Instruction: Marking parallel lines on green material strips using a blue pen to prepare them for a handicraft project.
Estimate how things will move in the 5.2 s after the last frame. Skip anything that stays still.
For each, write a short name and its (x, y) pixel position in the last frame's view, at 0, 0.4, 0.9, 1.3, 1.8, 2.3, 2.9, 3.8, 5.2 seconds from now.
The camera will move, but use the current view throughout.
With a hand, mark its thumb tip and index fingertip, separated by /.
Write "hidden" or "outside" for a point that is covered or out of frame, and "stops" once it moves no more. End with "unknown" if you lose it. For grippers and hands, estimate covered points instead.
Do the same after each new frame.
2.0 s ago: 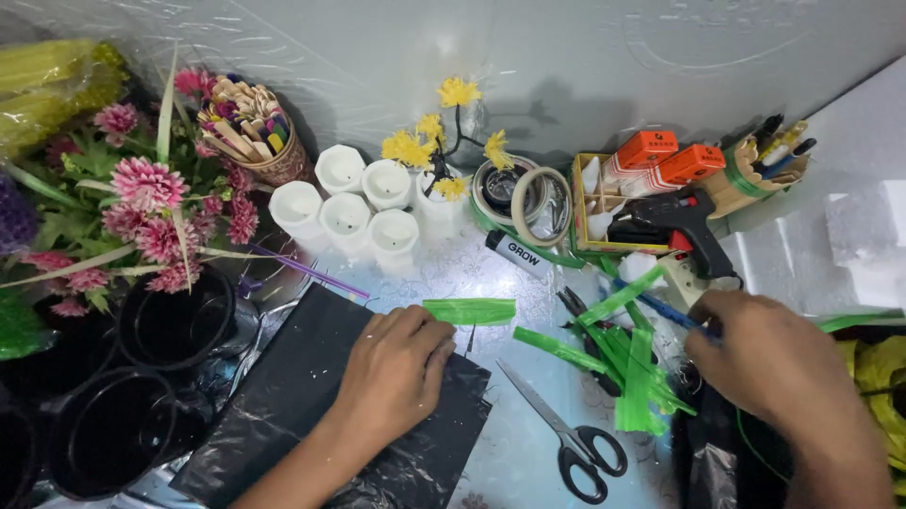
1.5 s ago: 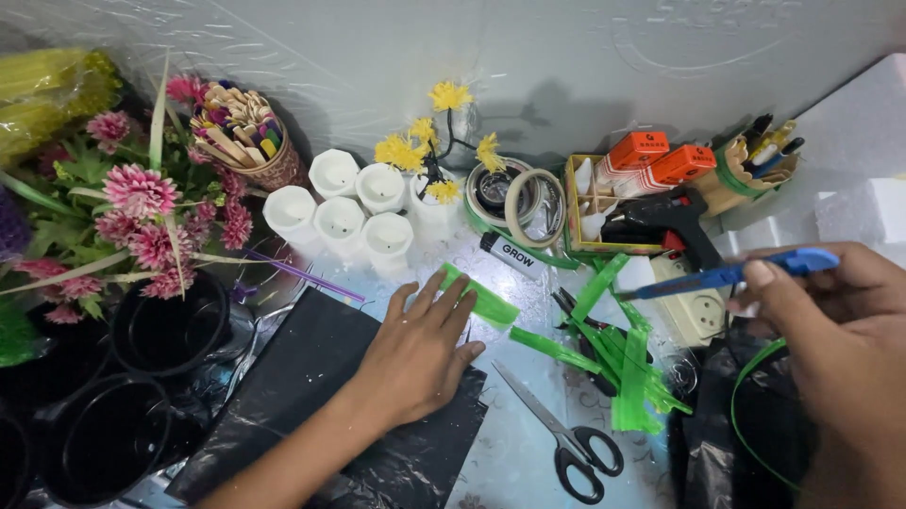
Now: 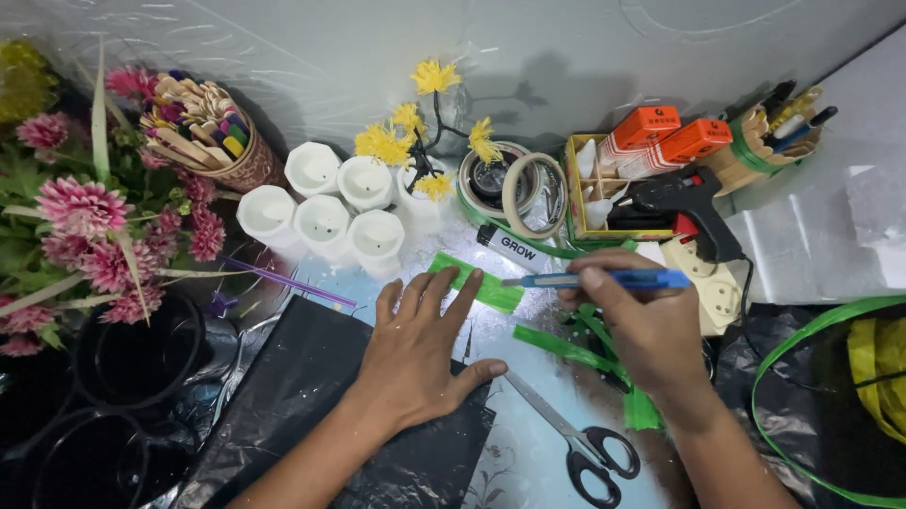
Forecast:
blue craft knife: (602, 280) (567, 296) (559, 298) (557, 298) (568, 302) (586, 307) (557, 299) (591, 308) (549, 307)
right hand: (583, 276)/(572, 269) (534, 299)/(529, 284) (527, 301)/(522, 283) (523, 301)/(519, 285) (533, 304)/(527, 291) (553, 306)/(546, 296) (526, 301)/(521, 286) (561, 303)/(552, 301) (519, 311)/(514, 296)

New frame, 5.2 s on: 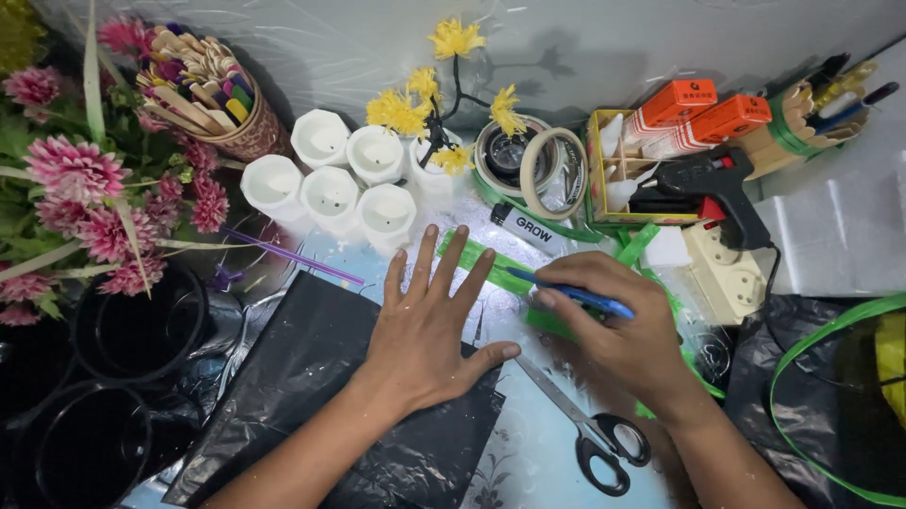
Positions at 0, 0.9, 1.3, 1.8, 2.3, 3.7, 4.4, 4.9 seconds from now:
blue craft knife: (572, 293) (584, 296) (580, 300) (596, 299) (583, 304) (600, 306) (570, 303) (611, 304)
right hand: (539, 296)/(534, 279) (548, 299)/(545, 281) (543, 299)/(541, 290) (560, 299)/(556, 287) (551, 304)/(546, 295) (567, 305)/(561, 296) (538, 304)/(536, 294) (575, 301)/(567, 293)

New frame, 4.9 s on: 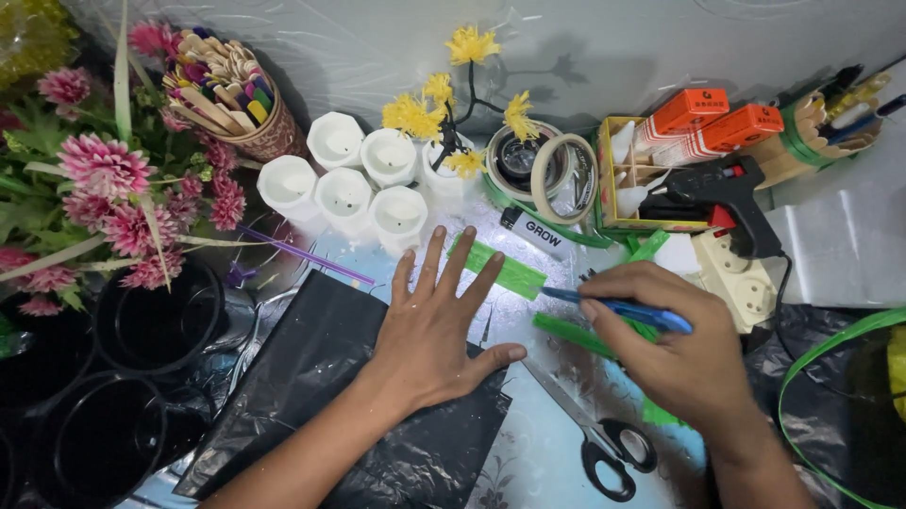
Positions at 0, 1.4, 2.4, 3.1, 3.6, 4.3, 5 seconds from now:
blue craft knife: (620, 308) (577, 308) (627, 301) (622, 308) (580, 301) (596, 296) (694, 249)
left hand: (525, 350)/(500, 253) (526, 350)/(502, 253) (526, 351)/(502, 254) (525, 352)/(502, 254) (526, 351)/(501, 254) (525, 351)/(501, 254) (526, 347)/(478, 257)
right hand: (584, 305)/(576, 296) (545, 312)/(541, 295) (591, 298)/(588, 289) (594, 305)/(588, 307) (548, 307)/(543, 290) (564, 302)/(560, 277) (677, 251)/(681, 223)

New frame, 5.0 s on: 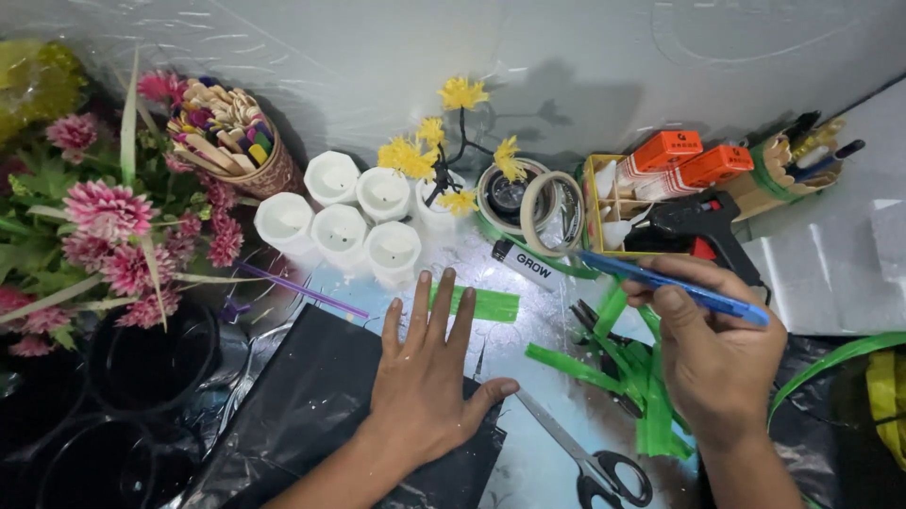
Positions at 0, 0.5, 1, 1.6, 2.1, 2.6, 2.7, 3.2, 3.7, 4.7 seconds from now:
blue craft knife: (672, 286) (592, 315) (570, 320) (564, 319) (597, 311) (606, 316) (606, 312) (593, 316) (568, 320) (597, 318)
right hand: (657, 288)/(659, 261) (566, 325)/(562, 302) (542, 331)/(538, 313) (536, 329)/(534, 308) (575, 316)/(568, 301) (583, 321)/(579, 312) (581, 316)/(576, 303) (570, 323)/(566, 308) (542, 328)/(537, 308) (576, 326)/(569, 311)

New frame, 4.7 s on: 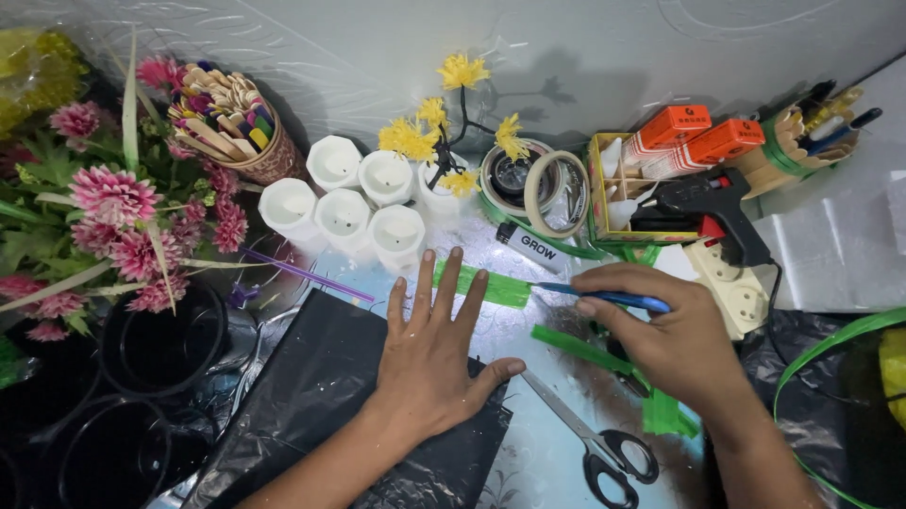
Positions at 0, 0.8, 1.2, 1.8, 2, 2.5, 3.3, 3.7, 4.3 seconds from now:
blue craft knife: (603, 296) (599, 298) (649, 284) (596, 305) (547, 325) (526, 319) (591, 303) (588, 302) (653, 286)
short green plastic strip: (483, 283) (482, 284) (480, 287) (485, 303) (484, 302) (490, 309) (496, 317) (494, 315) (475, 295)
left hand: (524, 361)/(484, 270) (523, 362)/(483, 270) (503, 339)/(481, 276) (480, 315)/(480, 311) (488, 318)/(481, 308) (482, 322)/(480, 310) (497, 325)/(500, 317) (491, 320)/(496, 311) (479, 307)/(489, 321)
right hand: (582, 303)/(575, 289) (575, 305)/(570, 290) (641, 277)/(626, 278) (574, 319)/(566, 298) (539, 346)/(526, 315) (526, 329)/(521, 313) (545, 309)/(546, 323) (546, 309)/(536, 320) (662, 247)/(606, 266)

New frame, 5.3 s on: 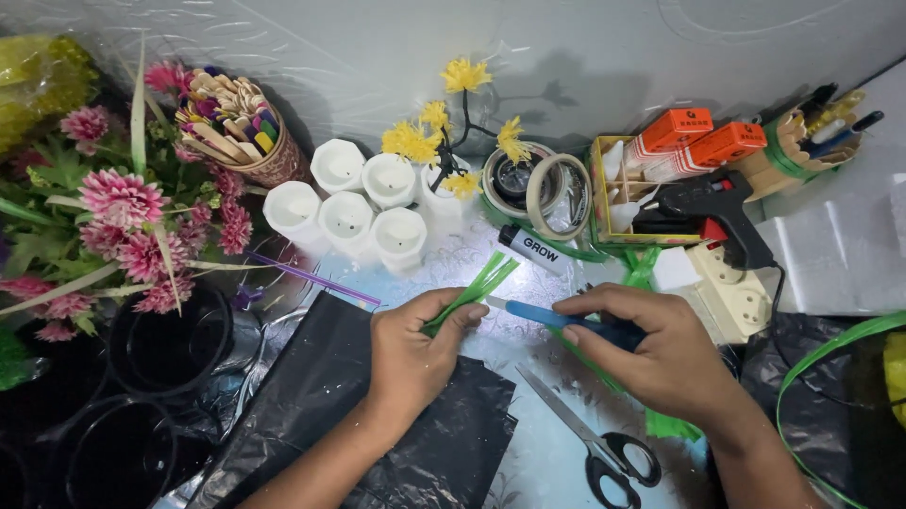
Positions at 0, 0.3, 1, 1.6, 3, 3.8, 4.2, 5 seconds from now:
blue craft knife: (563, 321) (564, 321) (568, 326) (596, 294) (596, 282) (559, 305) (558, 303) (570, 301)
right hand: (569, 331)/(556, 313) (569, 330)/(558, 312) (570, 334)/(556, 320) (597, 298)/(592, 281) (597, 295)/(598, 274) (569, 322)/(561, 291) (563, 318)/(559, 288) (579, 316)/(570, 287)

